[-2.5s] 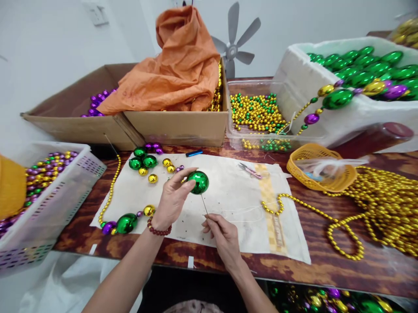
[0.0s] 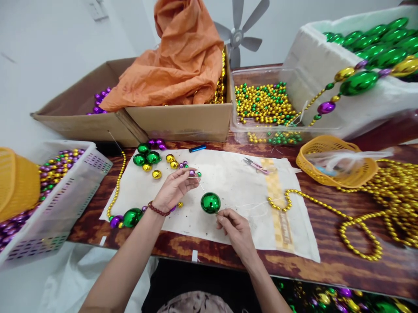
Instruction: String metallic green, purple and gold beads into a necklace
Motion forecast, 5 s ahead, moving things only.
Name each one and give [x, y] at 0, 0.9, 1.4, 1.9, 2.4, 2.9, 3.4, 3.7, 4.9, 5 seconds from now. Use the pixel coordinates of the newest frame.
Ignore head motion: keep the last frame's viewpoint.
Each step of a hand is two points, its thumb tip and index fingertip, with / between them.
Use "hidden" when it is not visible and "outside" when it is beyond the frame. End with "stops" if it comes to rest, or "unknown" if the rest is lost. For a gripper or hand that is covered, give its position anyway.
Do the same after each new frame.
long needle with white thread: [206, 194] [206, 194] [209, 195] [220, 198] [217, 185] [279, 171] [206, 196] [204, 201] [204, 205] [205, 205]
large green oval bead: [210, 203] [212, 205] [214, 205] [225, 202] [216, 205] [209, 214] [196, 211] stops
small purple bead: [192, 174] [192, 175] [201, 183] [215, 195] [221, 205] [204, 218] [208, 237] stops
round gold bead: [157, 175] [157, 175] [157, 175] [157, 175] [157, 175] [158, 175] [178, 175] [183, 177] [196, 187] [199, 189]
left hand: [193, 173]/[196, 170] [192, 173]/[195, 171] [201, 181]/[203, 179] [206, 180]/[209, 180] [190, 174]/[194, 175] [161, 177]/[159, 170] [180, 178]/[179, 167] [183, 179]/[182, 169] [194, 188]/[194, 178] [199, 193]/[199, 183]
right hand: [218, 216]/[218, 221] [220, 218]/[220, 224] [221, 217]/[220, 223] [242, 204]/[240, 207] [226, 200]/[222, 202] [263, 198]/[254, 190] [215, 215]/[209, 217] [213, 222]/[207, 224] [208, 218]/[203, 220] [209, 215]/[203, 216]

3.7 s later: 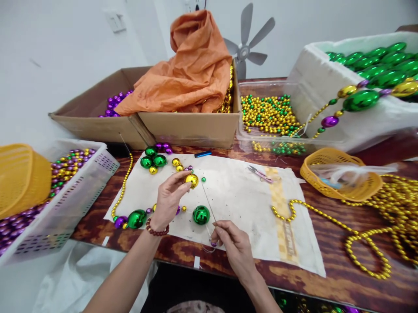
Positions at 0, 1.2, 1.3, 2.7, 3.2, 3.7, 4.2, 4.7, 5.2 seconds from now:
long needle with white thread: [210, 206] [209, 210] [210, 210] [207, 201] [206, 201] [206, 202] [214, 188] [212, 189] [209, 189]
large green oval bead: [201, 215] [201, 215] [201, 215] [181, 257] [193, 259] [209, 263] [227, 263] [228, 258] [228, 257]
round gold bead: [191, 181] [204, 191] [206, 194] [213, 210] [214, 212] [213, 213] [216, 205] [216, 206] [213, 203]
small green bead: hidden hidden hidden [192, 180] [192, 182] [193, 184] [215, 195] [213, 197] [211, 195]
left hand: [191, 183]/[190, 173] [202, 192]/[202, 182] [207, 197]/[206, 187] [191, 178]/[195, 175] [191, 178]/[194, 178] [192, 180]/[197, 180] [172, 174]/[174, 172] [184, 177]/[187, 172] [181, 168]/[180, 164]
right hand: [218, 227]/[212, 229] [213, 223]/[207, 225] [214, 221]/[208, 221] [221, 222]/[217, 224] [223, 224]/[218, 226] [222, 224]/[216, 226] [218, 218]/[216, 219] [217, 216]/[215, 219] [217, 215]/[215, 219]

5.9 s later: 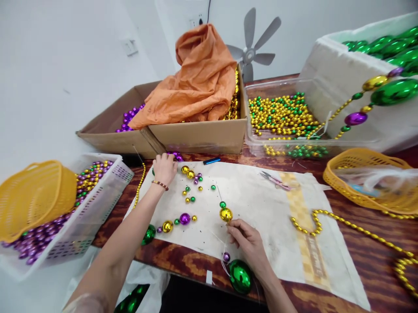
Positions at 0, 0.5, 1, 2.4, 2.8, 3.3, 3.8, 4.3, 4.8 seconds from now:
long needle with white thread: [221, 198] [219, 198] [219, 199] [212, 206] [216, 203] [211, 201] [211, 200] [211, 200] [207, 200]
large green oval bead: [240, 276] [238, 275] [237, 275] [236, 276] [236, 276] [235, 277] [235, 279] [239, 289] [244, 286]
round gold bead: [226, 215] [225, 215] [225, 215] [221, 222] [222, 217] [219, 216] [219, 215] [219, 216] [214, 215]
small green bead: [223, 205] [222, 206] [222, 205] [216, 214] [219, 208] [213, 207] [213, 206] [214, 207] [209, 206]
round purple bead: [179, 158] [190, 167] [205, 180] [201, 186] [210, 191] [204, 189] [202, 187] stops
left hand: [176, 162]/[173, 158] [186, 159]/[184, 154] [208, 183]/[207, 174] [203, 189]/[200, 177] [212, 196]/[209, 183] [208, 193]/[203, 183] [206, 189]/[199, 182] [206, 189]/[198, 183] [204, 186]/[196, 181]
right hand: [229, 226]/[227, 230] [230, 227]/[227, 230] [230, 228]/[227, 231] [227, 233]/[225, 239] [227, 228]/[225, 234] [224, 227]/[222, 233] [225, 228]/[223, 232] [225, 226]/[224, 231] [219, 227]/[217, 228]

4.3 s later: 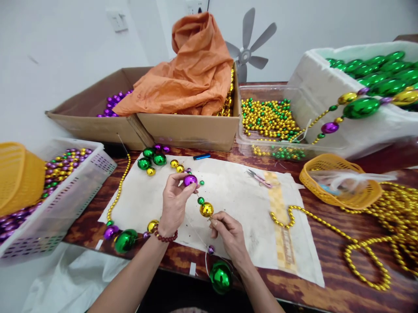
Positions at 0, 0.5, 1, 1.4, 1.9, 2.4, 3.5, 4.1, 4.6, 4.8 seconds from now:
large green oval bead: [221, 277] [225, 274] [225, 277] [221, 277] [210, 273] [203, 273] [217, 267] [213, 269] [218, 267] [216, 269]

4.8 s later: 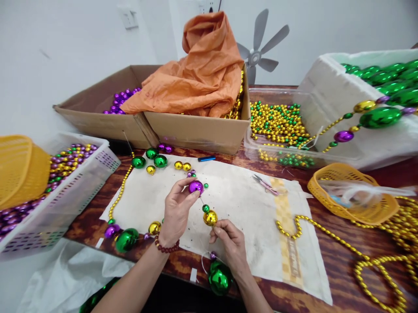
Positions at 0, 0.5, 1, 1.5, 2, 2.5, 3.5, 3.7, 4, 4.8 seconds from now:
long needle with white thread: [203, 203] [200, 201] [204, 202] [202, 198] [201, 197] [202, 197] [210, 197] [206, 197] [202, 199] [201, 198]
large green oval bead: [219, 278] [216, 277] [219, 277] [220, 276] [219, 267] [220, 273] [220, 277] stops
small green bead: [206, 209] [204, 209] [207, 209] [205, 204] [205, 205] [205, 204] [212, 203] [210, 205] [206, 208] [206, 207]
round purple bead: [196, 189] [187, 184] [196, 189] [173, 155] [173, 158] stops
round purple bead: [169, 150] [169, 150] [169, 150] [172, 150] [175, 150] [178, 150] [197, 179] [195, 178] [192, 176] [191, 174]
left hand: [199, 191]/[195, 180] [192, 184]/[186, 177] [198, 195]/[196, 183] [174, 158]/[174, 151] [170, 151]/[171, 148] [183, 154]/[181, 146] [198, 183]/[197, 172] [196, 183]/[195, 171] [192, 180]/[189, 167] [190, 176]/[190, 165]

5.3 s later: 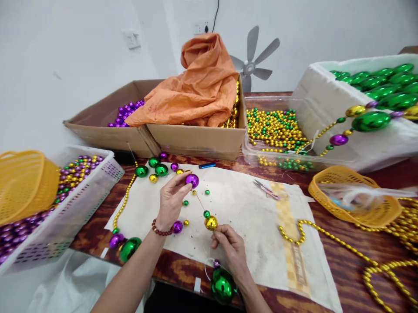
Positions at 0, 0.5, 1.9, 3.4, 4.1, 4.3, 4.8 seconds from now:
round purple bead: [192, 181] [194, 183] [199, 191] [197, 192] [197, 189] [200, 191] [199, 193]
left hand: [193, 185]/[189, 173] [193, 184]/[192, 175] [201, 192]/[195, 184] [200, 192]/[193, 186] [201, 190]/[197, 182] [199, 192]/[199, 180] [203, 195]/[198, 184]

